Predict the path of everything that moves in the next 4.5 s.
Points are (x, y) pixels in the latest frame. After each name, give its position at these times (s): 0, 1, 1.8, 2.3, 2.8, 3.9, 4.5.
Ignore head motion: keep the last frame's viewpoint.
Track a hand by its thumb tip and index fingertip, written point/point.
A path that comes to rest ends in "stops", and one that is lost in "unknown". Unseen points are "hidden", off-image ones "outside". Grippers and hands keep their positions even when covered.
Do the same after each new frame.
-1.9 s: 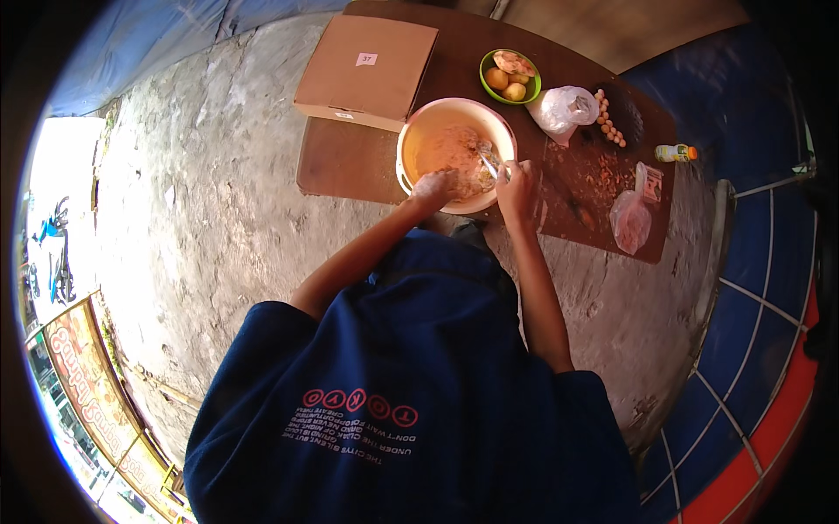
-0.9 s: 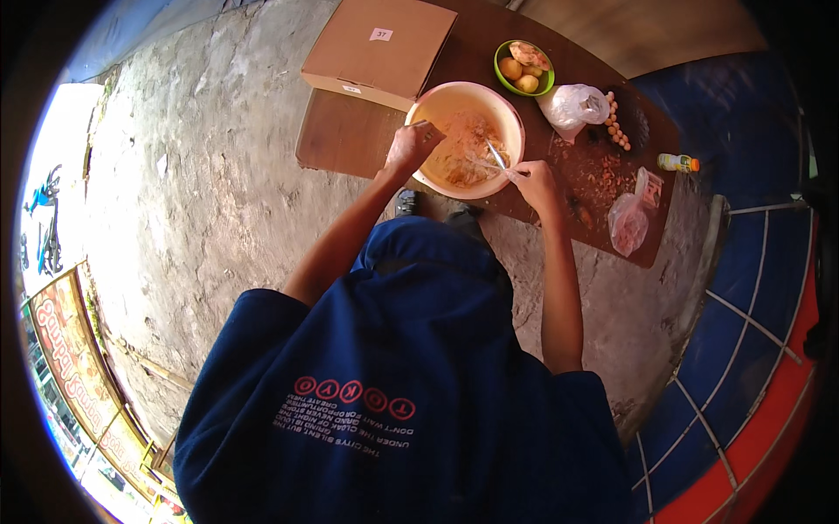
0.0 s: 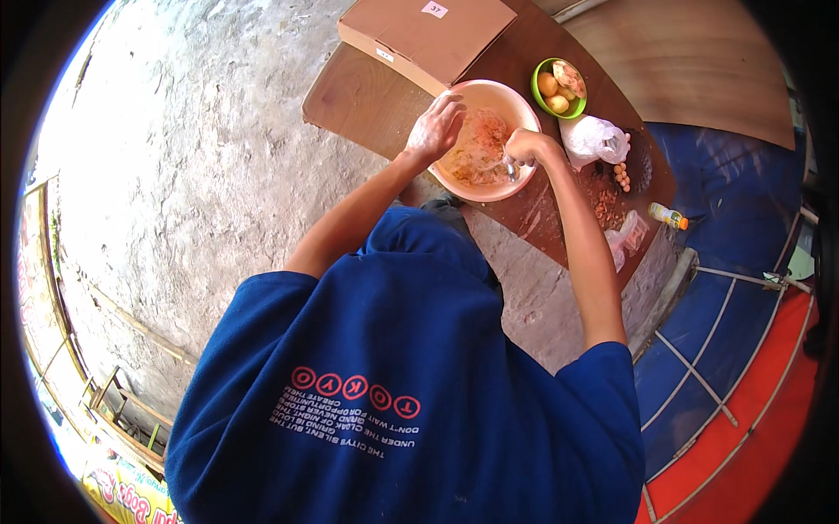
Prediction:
metal mixing utensil: (501, 162) (496, 143) hidden hidden (482, 121) (497, 130) (497, 144)
left hand: (462, 116)/(464, 109) (450, 113)/(460, 101) (449, 116)/(460, 100) (443, 119)/(452, 102) (434, 118)/(437, 98) (431, 141)/(426, 142) (434, 138)/(430, 136)
right hand: (509, 164)/(512, 164) (499, 145)/(497, 136) (473, 154)/(469, 151) (488, 142)/(484, 131) (484, 135)/(479, 124) (507, 141)/(500, 133) (498, 146)/(494, 138)

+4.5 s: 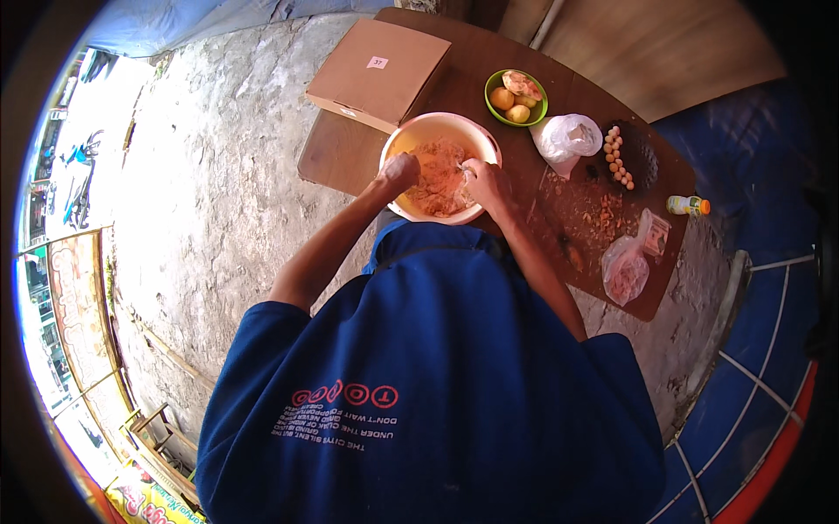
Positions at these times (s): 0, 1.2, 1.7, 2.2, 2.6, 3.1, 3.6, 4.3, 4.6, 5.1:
metal mixing utensil: (461, 168) hidden hidden hidden hidden (482, 170) (482, 170) (482, 170) (482, 170) hidden
lump of orange dough: (408, 172) (453, 169) (462, 169) (418, 164) (420, 167) (424, 167) hidden hidden hidden (466, 166)
left hand: (415, 178)/(413, 177) (412, 161)/(424, 166) (413, 156)/(432, 166) (417, 140)/(419, 151) (413, 134)/(425, 148) (391, 145)/(430, 153) (420, 176)/(431, 163) (405, 138)/(425, 135) (383, 130)/(434, 136) (415, 139)/(449, 145)
right hand: (468, 171)/(465, 164) (451, 148)/(440, 149) (457, 132)/(464, 161) (460, 143)/(444, 147) (447, 155)/(446, 141) (429, 144)/(420, 147) (406, 156)/(409, 161) (410, 159)/(422, 122) (433, 139)/(429, 126) (476, 125)/(475, 158)

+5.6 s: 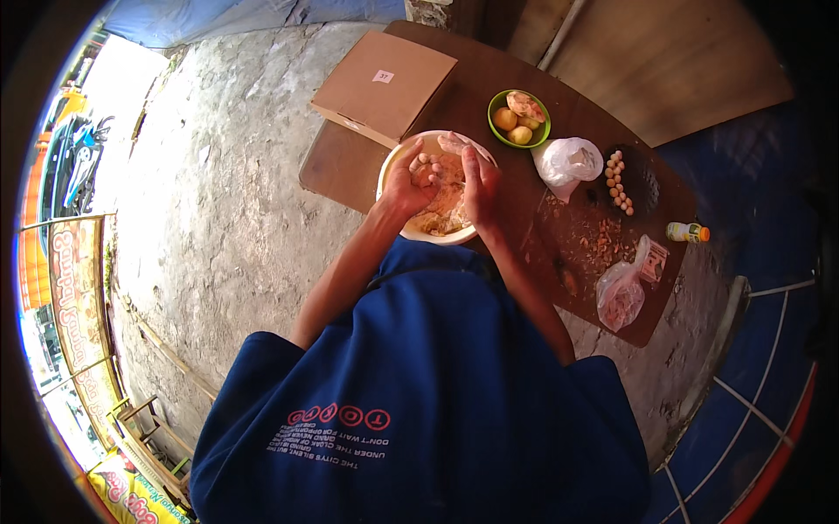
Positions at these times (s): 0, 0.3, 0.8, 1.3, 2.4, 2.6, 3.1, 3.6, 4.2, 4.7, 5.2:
lump of orange dough: (423, 174) (422, 179) (433, 184) (446, 190) (474, 182) (456, 179) (449, 182) (440, 181) (455, 173) (438, 176) (416, 175)
left hand: (419, 140)/(423, 154) (422, 140)/(410, 167) (426, 150)/(457, 139) (441, 142)/(480, 143) (433, 163)/(458, 174) (436, 164)/(454, 170) (443, 181)/(448, 180) (438, 176)/(439, 179) (396, 161)/(408, 163) (431, 150)/(456, 157) (406, 139)/(415, 151)
right hand: (466, 152)/(446, 142) (465, 154)/(454, 144) (409, 171)/(420, 128) (441, 144)/(458, 103) (489, 150)/(479, 188) (464, 157)/(451, 169) (449, 193)/(445, 181) (446, 188)/(443, 176) (464, 170)/(459, 163) (442, 175)/(441, 158) (458, 164)/(458, 159)

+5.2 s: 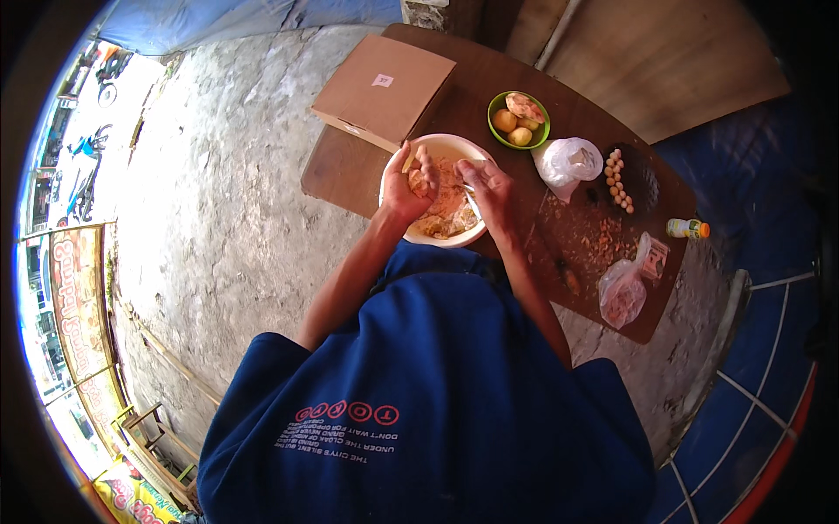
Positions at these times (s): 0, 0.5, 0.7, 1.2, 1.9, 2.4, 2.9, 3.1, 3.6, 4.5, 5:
lump of orange dough: (418, 179) (429, 184) (426, 180) (440, 160) (439, 176) (438, 188) (456, 181) (453, 184) (448, 182) hidden hidden
left hand: (407, 143)/(417, 155) (414, 138)/(458, 144) (406, 132)/(454, 141) (430, 133)/(454, 138) (428, 140)/(449, 147) (425, 142)/(467, 165) (448, 184)/(454, 179) (446, 184)/(447, 179) (446, 182)/(443, 181) (437, 151)/(456, 152) (438, 148)/(460, 155)
right hand: (460, 167)/(459, 163) (441, 173)/(436, 170) (448, 168)/(463, 138) (450, 158)/(445, 150) (436, 198)/(427, 173) (448, 191)/(447, 169) (459, 187)/(456, 180) (455, 193)/(452, 182) (458, 188)/(459, 179) (448, 203)/(441, 173) (448, 198)/(448, 170)

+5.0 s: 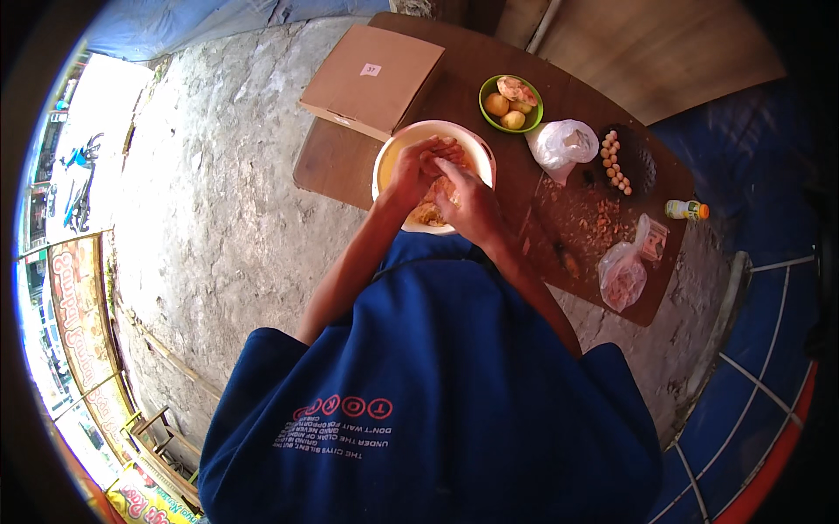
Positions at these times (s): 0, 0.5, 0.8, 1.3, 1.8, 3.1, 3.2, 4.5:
lump of orange dough: hidden (446, 163) (408, 182) (406, 190) hidden hidden hidden hidden
left hand: (429, 135)/(452, 141) (432, 151)/(450, 159) (416, 176)/(415, 178) (416, 190)/(412, 186) (414, 161)/(411, 165) (491, 245)/(491, 229) (484, 243)/(487, 225) (495, 218)/(492, 206)
right hand: (441, 184)/(440, 156) (449, 169)/(452, 155) (479, 163)/(476, 162) (518, 181)/(512, 178) (551, 218)/(542, 211) (522, 253)/(535, 246) (512, 257)/(523, 249) (514, 253)/(513, 248)

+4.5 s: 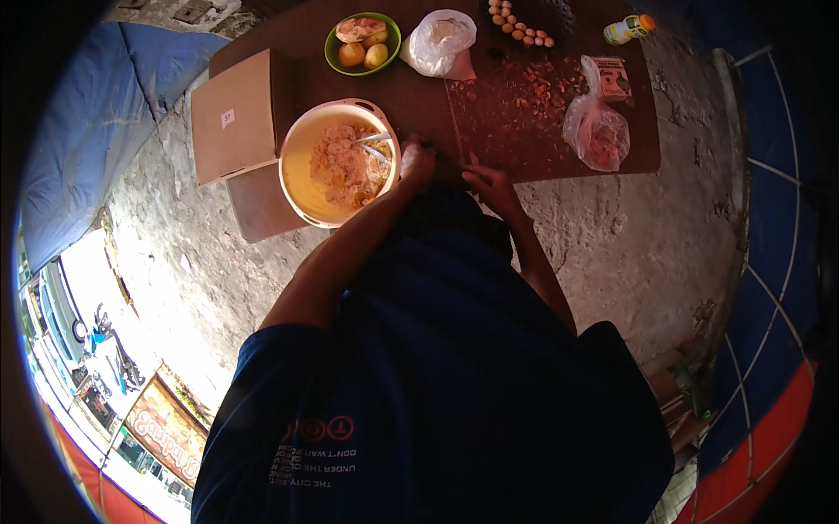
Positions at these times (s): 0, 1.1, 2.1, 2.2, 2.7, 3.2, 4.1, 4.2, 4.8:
left hand: (433, 149)/(424, 140) (435, 149)/(427, 142) (438, 149)/(428, 143) (437, 149)/(429, 141) (440, 162)/(433, 154) (459, 162)/(446, 156) (343, 173)/(342, 163) (343, 173)/(341, 164) (294, 165)/(300, 152)
right hand: (466, 175)/(466, 169) (470, 173)/(470, 166) (471, 167)/(472, 162) (471, 165)/(472, 161) (482, 163)/(485, 155) (488, 139)/(499, 124) (445, 138)/(438, 128) (444, 139)/(435, 128) (447, 148)/(436, 140)

